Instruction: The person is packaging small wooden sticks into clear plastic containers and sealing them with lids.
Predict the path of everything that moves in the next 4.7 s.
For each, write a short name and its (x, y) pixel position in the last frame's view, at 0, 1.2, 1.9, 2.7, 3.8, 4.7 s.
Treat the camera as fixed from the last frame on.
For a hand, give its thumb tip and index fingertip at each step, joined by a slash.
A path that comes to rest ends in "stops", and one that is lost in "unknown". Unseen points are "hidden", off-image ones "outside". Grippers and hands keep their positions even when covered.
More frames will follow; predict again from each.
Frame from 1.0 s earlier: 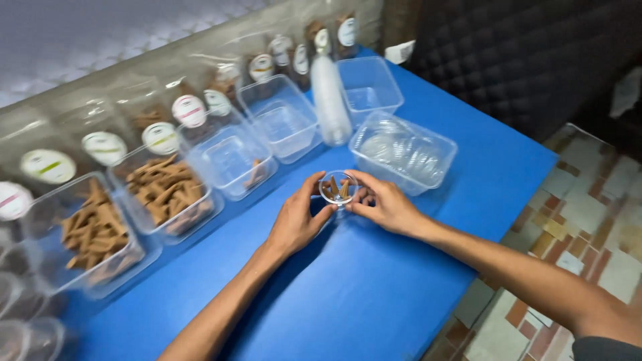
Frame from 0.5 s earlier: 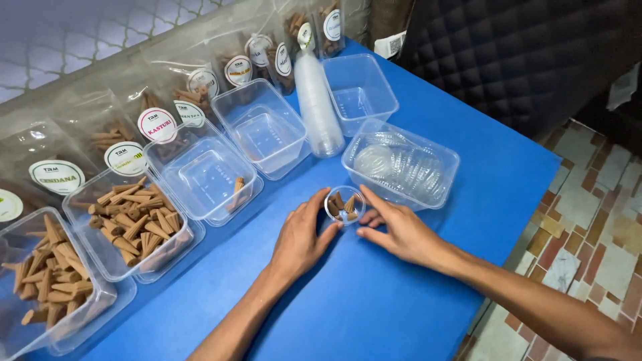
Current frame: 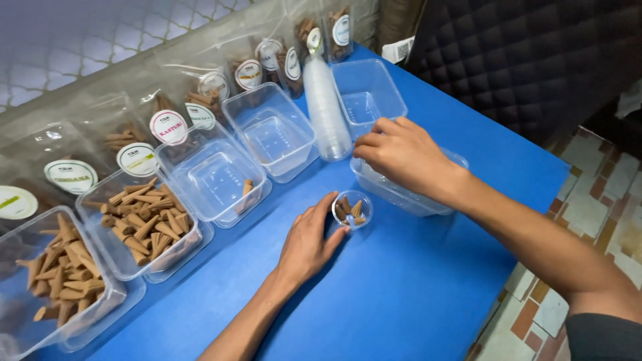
small clear cup of brown cones: (351, 211) (180, 297) (158, 315) stops
clear round plastic lid: hidden (195, 294) (190, 333) (190, 342) (192, 345) (195, 343)
left hand: (347, 230)/(337, 192) (185, 324)/(149, 289) (178, 337)/(163, 334) (176, 346)/outside (175, 346)/outside (176, 343)/outside
right hand: (365, 155)/(362, 156) (193, 271)/(184, 267) (190, 308)/(183, 307) (188, 314)/(174, 320) (187, 325)/(174, 327) (189, 317)/(177, 320)

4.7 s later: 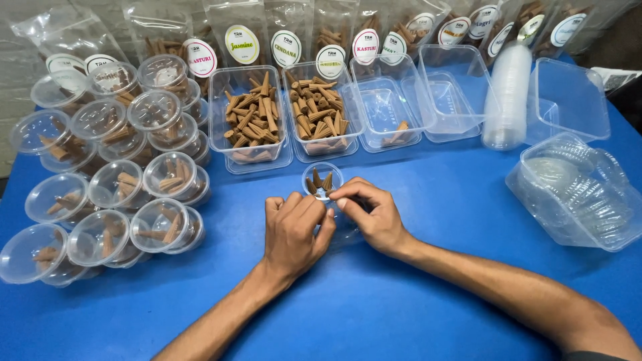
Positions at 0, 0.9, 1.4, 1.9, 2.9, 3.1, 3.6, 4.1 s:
clear round plastic lid: (339, 219) (339, 219) (339, 219) (339, 220) (344, 215) (345, 216) (376, 163) (365, 158)
left hand: (332, 208)/(318, 228) (334, 213)/(319, 230) (336, 216)/(319, 225) (333, 212)/(321, 225) (333, 214)/(320, 230) (334, 214)/(321, 230) (336, 209)/(307, 170) (335, 204)/(313, 160)
right hand: (339, 199)/(331, 195) (339, 201)/(327, 199) (340, 204)/(329, 202) (338, 201)/(328, 199) (349, 195)/(334, 195) (351, 195)/(335, 194) (383, 159)/(374, 149) (369, 160)/(361, 145)

